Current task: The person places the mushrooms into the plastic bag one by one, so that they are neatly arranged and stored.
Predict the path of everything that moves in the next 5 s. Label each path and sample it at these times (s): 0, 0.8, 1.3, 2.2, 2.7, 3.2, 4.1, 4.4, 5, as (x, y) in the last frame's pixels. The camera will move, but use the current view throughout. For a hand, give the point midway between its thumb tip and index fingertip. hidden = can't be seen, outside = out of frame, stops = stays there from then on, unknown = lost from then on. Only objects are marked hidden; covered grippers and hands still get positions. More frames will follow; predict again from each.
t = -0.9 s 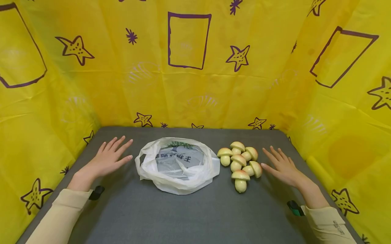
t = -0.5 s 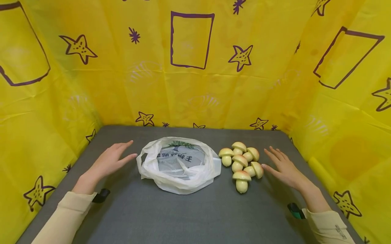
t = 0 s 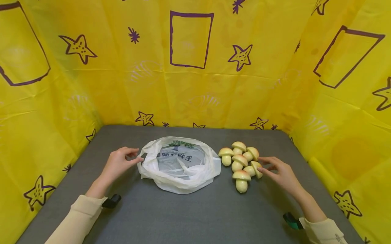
cream toy mushroom with orange-tinted cap: (241, 181) (241, 181) (241, 181) (239, 180) (238, 180) (237, 180) (235, 176) (234, 172) (229, 164)
right hand: (258, 166) (254, 180) (251, 187) (242, 187) (240, 188) (239, 188) (237, 184) (235, 180) (229, 172)

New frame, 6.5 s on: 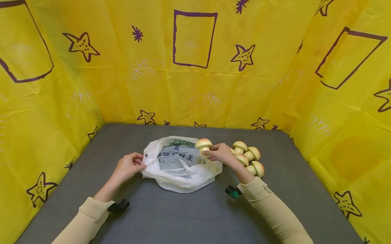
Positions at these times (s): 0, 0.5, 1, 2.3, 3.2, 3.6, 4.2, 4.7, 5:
cream toy mushroom with orange-tinted cap: (204, 147) (194, 146) (185, 144) (171, 146) (169, 148) stops
right hand: (202, 153) (192, 153) (183, 149) (170, 150) (167, 152) (168, 152) (167, 154) (170, 154) (175, 151)

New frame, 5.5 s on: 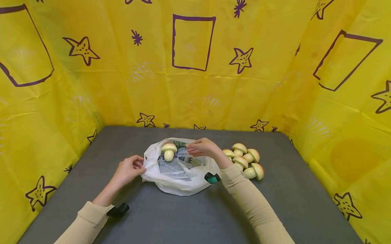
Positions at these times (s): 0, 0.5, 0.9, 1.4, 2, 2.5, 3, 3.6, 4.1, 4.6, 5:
right hand: (185, 147) (198, 144) (213, 144) (226, 149) (236, 156) (242, 166) (247, 173) (254, 178) (256, 177) (258, 175) (257, 173)

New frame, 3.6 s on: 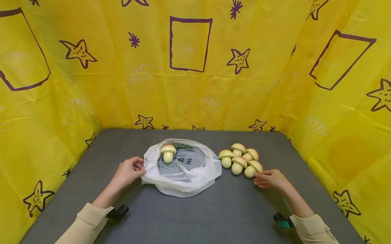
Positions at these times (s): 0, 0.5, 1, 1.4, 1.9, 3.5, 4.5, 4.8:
cream toy mushroom with orange-tinted cap: (253, 169) (254, 168) (256, 167) (255, 167) (256, 167) (263, 163) (252, 159) (249, 157)
right hand: (253, 178) (255, 177) (257, 175) (256, 173) (257, 172) (262, 169) (252, 164) (249, 162)

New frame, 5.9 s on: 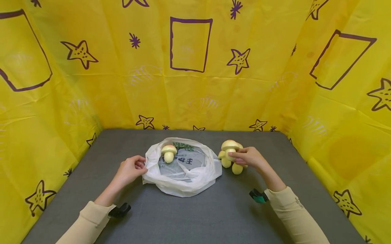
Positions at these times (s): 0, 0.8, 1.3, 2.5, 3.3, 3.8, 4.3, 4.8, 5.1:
cream toy mushroom with orange-tinted cap: (230, 150) (218, 146) (209, 146) (190, 149) (185, 150) stops
right hand: (230, 155) (218, 151) (210, 150) (188, 154) (183, 154) stops

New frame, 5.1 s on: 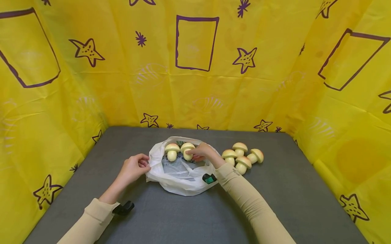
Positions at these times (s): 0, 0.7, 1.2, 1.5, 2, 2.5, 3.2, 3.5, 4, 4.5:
right hand: (187, 153) (186, 156) (185, 157) (185, 158) (188, 156) (194, 150) (209, 147) (216, 147) (229, 148) (239, 151)

